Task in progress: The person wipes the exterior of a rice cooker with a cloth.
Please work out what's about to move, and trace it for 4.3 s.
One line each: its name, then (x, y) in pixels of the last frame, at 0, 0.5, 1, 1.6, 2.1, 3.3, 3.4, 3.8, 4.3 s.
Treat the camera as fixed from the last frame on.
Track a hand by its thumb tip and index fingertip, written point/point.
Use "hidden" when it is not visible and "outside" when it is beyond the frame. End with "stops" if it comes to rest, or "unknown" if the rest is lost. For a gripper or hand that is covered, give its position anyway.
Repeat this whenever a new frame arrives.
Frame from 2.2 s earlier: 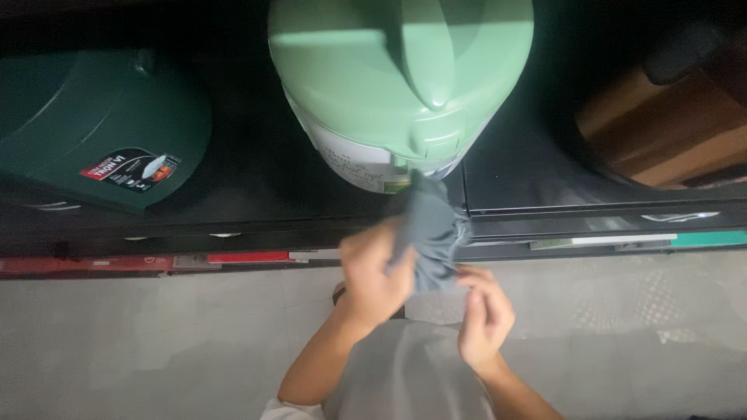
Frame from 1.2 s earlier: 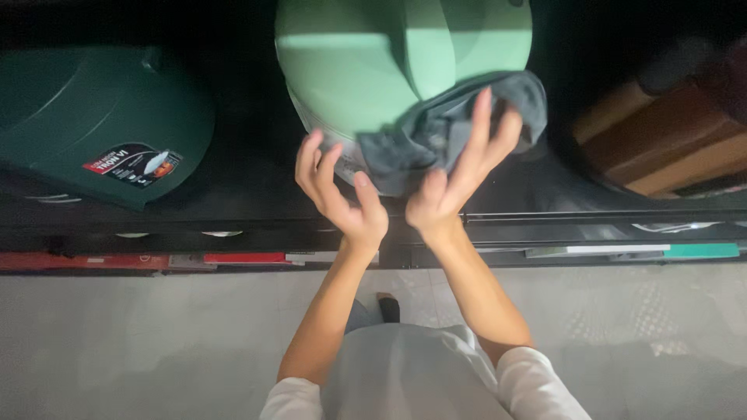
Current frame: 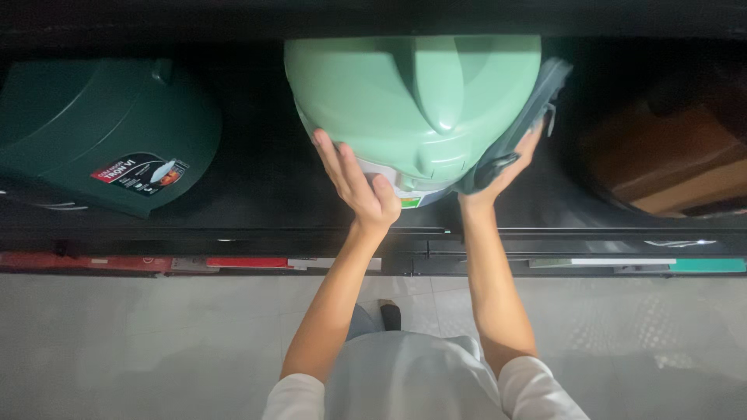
grey cleaning cloth: (519, 131) (480, 174) (456, 136) (498, 162) (520, 120) (502, 144) (473, 166) (472, 137) (422, 166)
mint green and white rice cooker: (411, 107) (410, 107) (409, 104) (413, 109) (421, 102) (439, 92) (441, 93) (432, 96) (441, 89)
left hand: (377, 172)/(342, 141) (380, 175)/(341, 143) (385, 184)/(343, 148) (380, 177)/(344, 148) (405, 158)/(363, 125) (432, 65)/(416, 29) (423, 59)/(409, 15) (399, 64)/(384, 48) (410, 60)/(391, 20)
right hand: (499, 133)/(530, 89) (449, 194)/(492, 151) (409, 186)/(423, 155) (499, 157)/(513, 131) (464, 160)/(481, 109) (482, 155)/(513, 130) (423, 183)/(449, 156) (434, 165)/(468, 142) (401, 179)/(415, 174)

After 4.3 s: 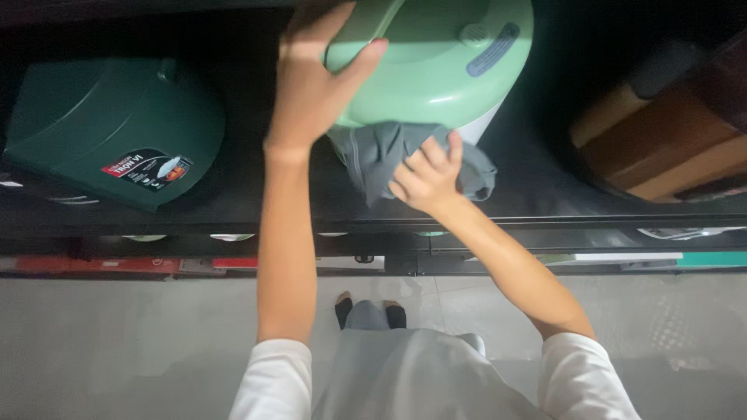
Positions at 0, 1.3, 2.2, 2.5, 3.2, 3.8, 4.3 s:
grey cleaning cloth: (409, 161) (436, 178) (427, 172) (466, 140) (491, 140) (475, 128) (427, 158)
mint green and white rice cooker: (414, 79) (405, 84) (409, 96) (406, 93) (396, 94) stops
left hand: (381, 51)/(361, 13) (351, 97)/(346, 52) (353, 99)/(348, 53) (354, 99)/(348, 55) (346, 100)/(344, 61) stops
right hand: (389, 175)/(402, 169) (397, 196)/(414, 168) (378, 202)/(400, 147) (424, 152)/(447, 118) (453, 141)/(486, 112) (441, 140)/(457, 114) (403, 163)/(411, 139)

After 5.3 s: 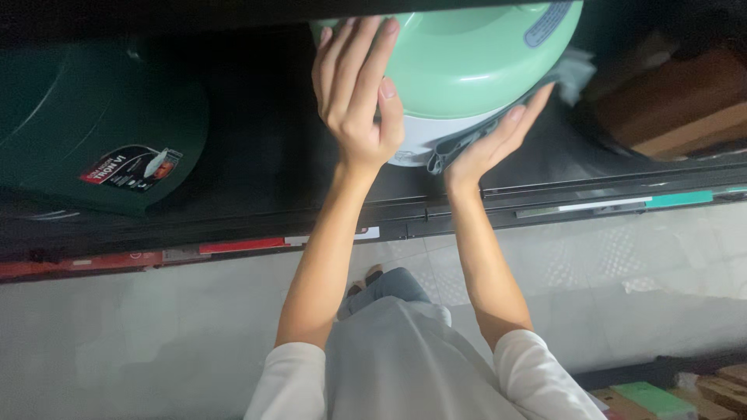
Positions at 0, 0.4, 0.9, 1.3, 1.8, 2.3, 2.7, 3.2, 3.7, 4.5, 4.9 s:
grey cleaning cloth: (502, 123) (468, 142) (485, 131) (490, 116) (485, 137) (518, 120) (464, 145) (472, 146) (511, 116) (501, 134) (507, 119)
mint green and white rice cooker: (446, 68) (446, 67) (445, 72) (449, 69) (445, 73) (448, 80) (444, 83) (439, 82) (438, 87) (441, 90) (443, 77)
left hand: (386, 76)/(390, 26) (387, 77)/(391, 30) (384, 77)/(390, 27) (389, 77)/(393, 28) (391, 78)/(390, 31) (394, 78)/(393, 35) (394, 80)/(393, 40) (390, 78)/(387, 38) (390, 76)/(386, 34) (389, 81)/(387, 44) (382, 70)/(378, 25)
right hand: (515, 114)/(546, 86) (417, 143)/(435, 124) (480, 133)/(519, 107) (445, 130)/(463, 103) (447, 148)/(480, 124) (523, 110)/(556, 75) (435, 152)/(446, 131) (488, 131)/(509, 106) (534, 94)/(552, 59) (549, 63)/(552, 28) (491, 126)/(520, 93)

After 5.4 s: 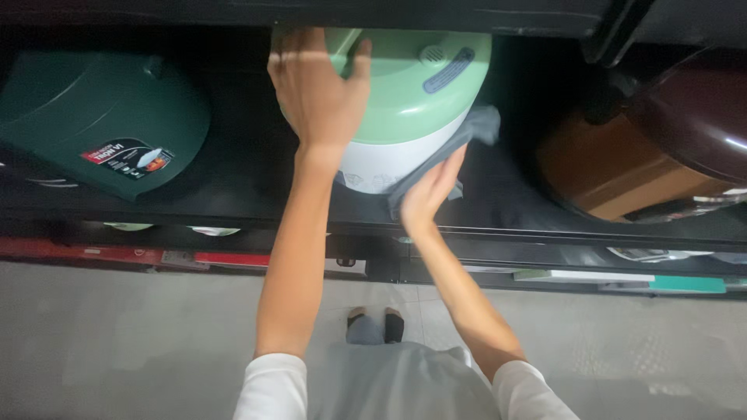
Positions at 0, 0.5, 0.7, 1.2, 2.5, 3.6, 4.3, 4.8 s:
grey cleaning cloth: (446, 157) (452, 145) (453, 163) (445, 154) (466, 132) (445, 161) (437, 163) (464, 185)
mint green and white rice cooker: (385, 99) (386, 99) (388, 101) (372, 111) (373, 113) (375, 118) (372, 109) (375, 105)
left hand: (364, 45)/(331, 41) (338, 42)/(321, 23) (334, 39)/(311, 23) (314, 125)/(279, 82) (313, 130)/(282, 85) (315, 133)/(285, 87) (312, 129)/(282, 86) (367, 207)/(364, 191)
right hand: (440, 153)/(456, 125) (462, 127)/(474, 100) (401, 172)/(424, 142) (433, 151)/(459, 123) (418, 149)/(441, 119) (417, 171)/(445, 149) (395, 170)/(412, 156) (519, 196)/(484, 145)

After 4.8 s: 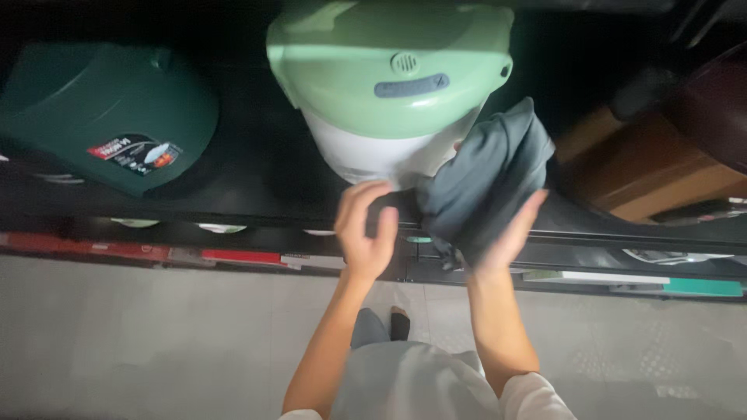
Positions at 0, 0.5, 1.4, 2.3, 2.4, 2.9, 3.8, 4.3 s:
grey cleaning cloth: (484, 181) (448, 216) (452, 252) (481, 233) (491, 226) (457, 136) (439, 173) (474, 142)
left hand: (381, 200)/(378, 184) (413, 237)/(426, 221) (438, 270)/(444, 229) (448, 278)/(483, 261) (438, 293)/(459, 257) (319, 144)/(298, 124) (331, 132)/(295, 90) (329, 134)/(294, 94)
right hand: (546, 194)/(506, 139) (500, 172)/(477, 169) (470, 237)/(465, 228) (498, 245)/(474, 223) (497, 233)/(476, 211) (425, 154)/(465, 122) (408, 172)/(462, 149) (434, 142)/(493, 122)

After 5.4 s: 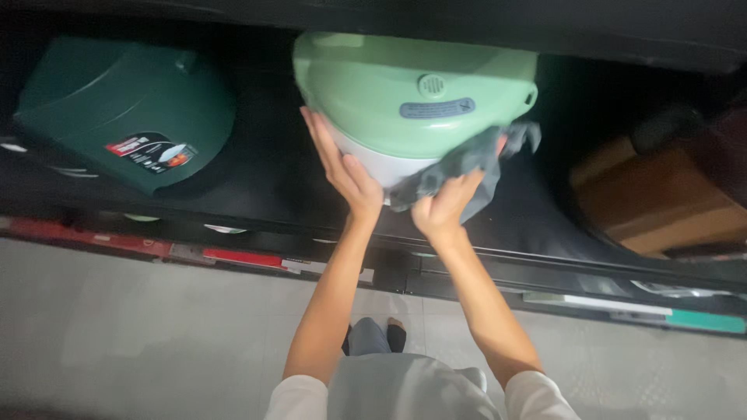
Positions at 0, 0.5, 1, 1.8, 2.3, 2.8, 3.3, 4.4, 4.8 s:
grey cleaning cloth: (467, 166) (455, 187) (509, 151) (500, 161) (441, 185) (449, 187) (476, 166) (466, 180) (443, 195)
mint green and white rice cooker: (413, 114) (414, 117) (415, 125) (415, 129) (408, 130) (402, 125) (406, 117) (408, 125) (406, 116)
left hand: (347, 152)/(314, 110) (351, 155)/(319, 112) (350, 158)/(318, 114) (325, 136)/(307, 82) (309, 120)/(297, 84) (359, 155)/(309, 118) stops
right hand: (426, 166)/(475, 136) (411, 193)/(438, 169) (506, 136)/(512, 116) (464, 156)/(530, 120) (396, 192)/(438, 164) (407, 183)/(435, 163) (456, 160)/(468, 143) (422, 178)/(451, 154) (404, 200)/(428, 178)

